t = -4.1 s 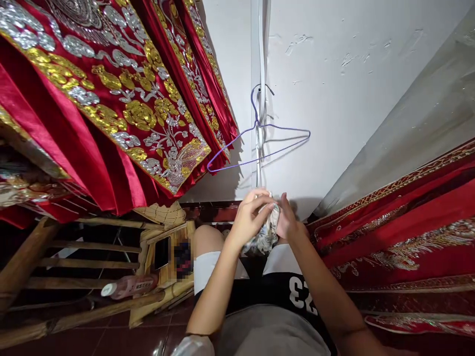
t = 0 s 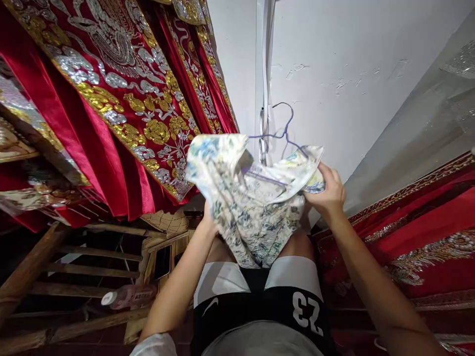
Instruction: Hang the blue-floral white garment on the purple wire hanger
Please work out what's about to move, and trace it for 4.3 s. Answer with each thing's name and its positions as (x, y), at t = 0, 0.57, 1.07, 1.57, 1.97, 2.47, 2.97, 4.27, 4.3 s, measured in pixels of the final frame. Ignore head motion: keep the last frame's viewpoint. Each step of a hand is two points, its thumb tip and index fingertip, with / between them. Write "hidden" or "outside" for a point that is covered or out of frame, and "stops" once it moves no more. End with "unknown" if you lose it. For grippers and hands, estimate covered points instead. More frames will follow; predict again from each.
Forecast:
blue-floral white garment: (252, 210) (256, 205) (253, 205) (259, 199) (262, 196) (269, 207) (260, 193) (274, 225) (274, 219)
purple wire hanger: (278, 153) (269, 157) stops
left hand: (216, 180)/(231, 177) (258, 232)/(250, 221) (256, 236)/(246, 225) (266, 238)/(266, 235) (273, 241)/(275, 246) (271, 170)/(275, 167) (196, 174)/(203, 183) (254, 225)/(248, 233) (250, 226)/(242, 233)
right hand: (304, 186)/(315, 163) (287, 210)/(291, 196) (268, 231)/(268, 244) (265, 234)/(266, 247) (280, 162)/(280, 176) (274, 164)/(272, 180) (270, 215)/(271, 228) (287, 191)/(285, 188) (290, 184)/(286, 180)

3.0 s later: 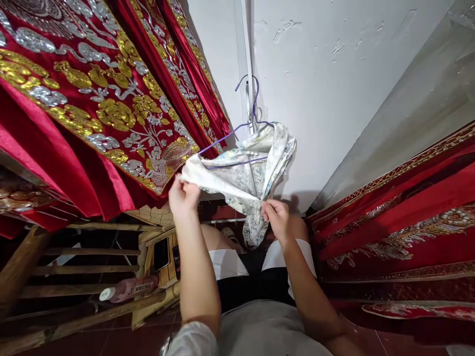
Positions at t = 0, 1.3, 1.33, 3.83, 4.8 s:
blue-floral white garment: (251, 180) (267, 212) (267, 206) (266, 187) (199, 215)
purple wire hanger: (249, 140) (249, 140) (249, 140) (262, 131) hidden
left hand: (179, 165)/(188, 174) (247, 214)/(241, 221) (243, 215)/(236, 222) (205, 146)/(202, 157) unknown
right hand: (262, 202)/(264, 215) (278, 177)/(277, 174) (282, 169)/(278, 164) (324, 141)/(308, 151) (278, 209)/(274, 175)

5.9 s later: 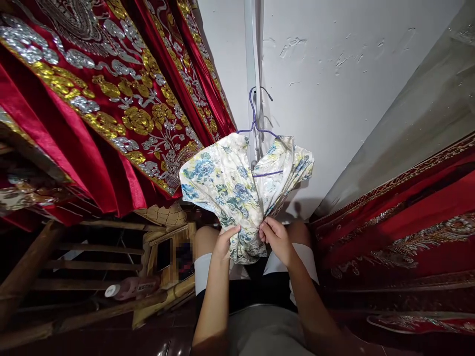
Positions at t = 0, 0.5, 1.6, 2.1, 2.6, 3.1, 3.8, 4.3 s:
blue-floral white garment: (243, 196) (260, 184) (257, 188) (263, 195) (270, 228) (264, 213) (252, 208) (257, 200)
left hand: (240, 222)/(239, 215) (260, 230)/(261, 226) (224, 142)/(228, 144) unknown
right hand: (259, 221)/(261, 233) (257, 223)/(257, 228) (258, 173)/(262, 181) (270, 209)/(272, 216) unknown

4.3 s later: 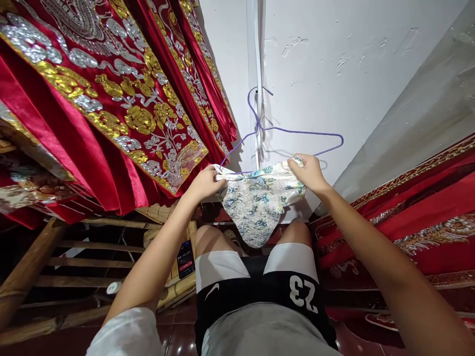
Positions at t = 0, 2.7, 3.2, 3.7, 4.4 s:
blue-floral white garment: (258, 200) (211, 234) (254, 179) (246, 188) (251, 185)
purple wire hanger: (266, 148) (218, 193) (271, 129) (260, 143) (260, 143)
left hand: (226, 181)/(218, 185) (247, 156)/(262, 160) (239, 194)/(238, 186) (252, 219)/(244, 206) (258, 225)/(257, 219)
right hand: (290, 162)/(299, 169) (275, 191)/(272, 173) (305, 156)/(317, 145) (282, 207)/(278, 216) (258, 221)/(259, 231)

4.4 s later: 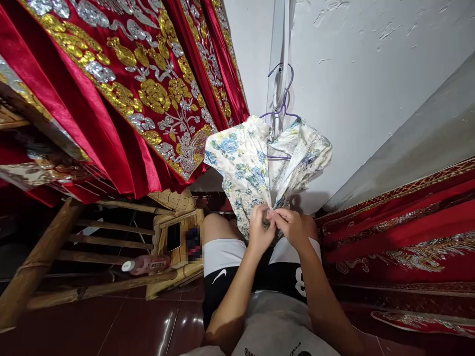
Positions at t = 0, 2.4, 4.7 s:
blue-floral white garment: (263, 176) (279, 225) (285, 185)
purple wire hanger: (281, 131) (281, 131) (291, 125)
left hand: (268, 217)/(268, 211) (290, 196)/(290, 199) (222, 151)/(224, 151)
right hand: (270, 214)/(270, 224) (287, 180)/(269, 193) (374, 145)/(345, 154)

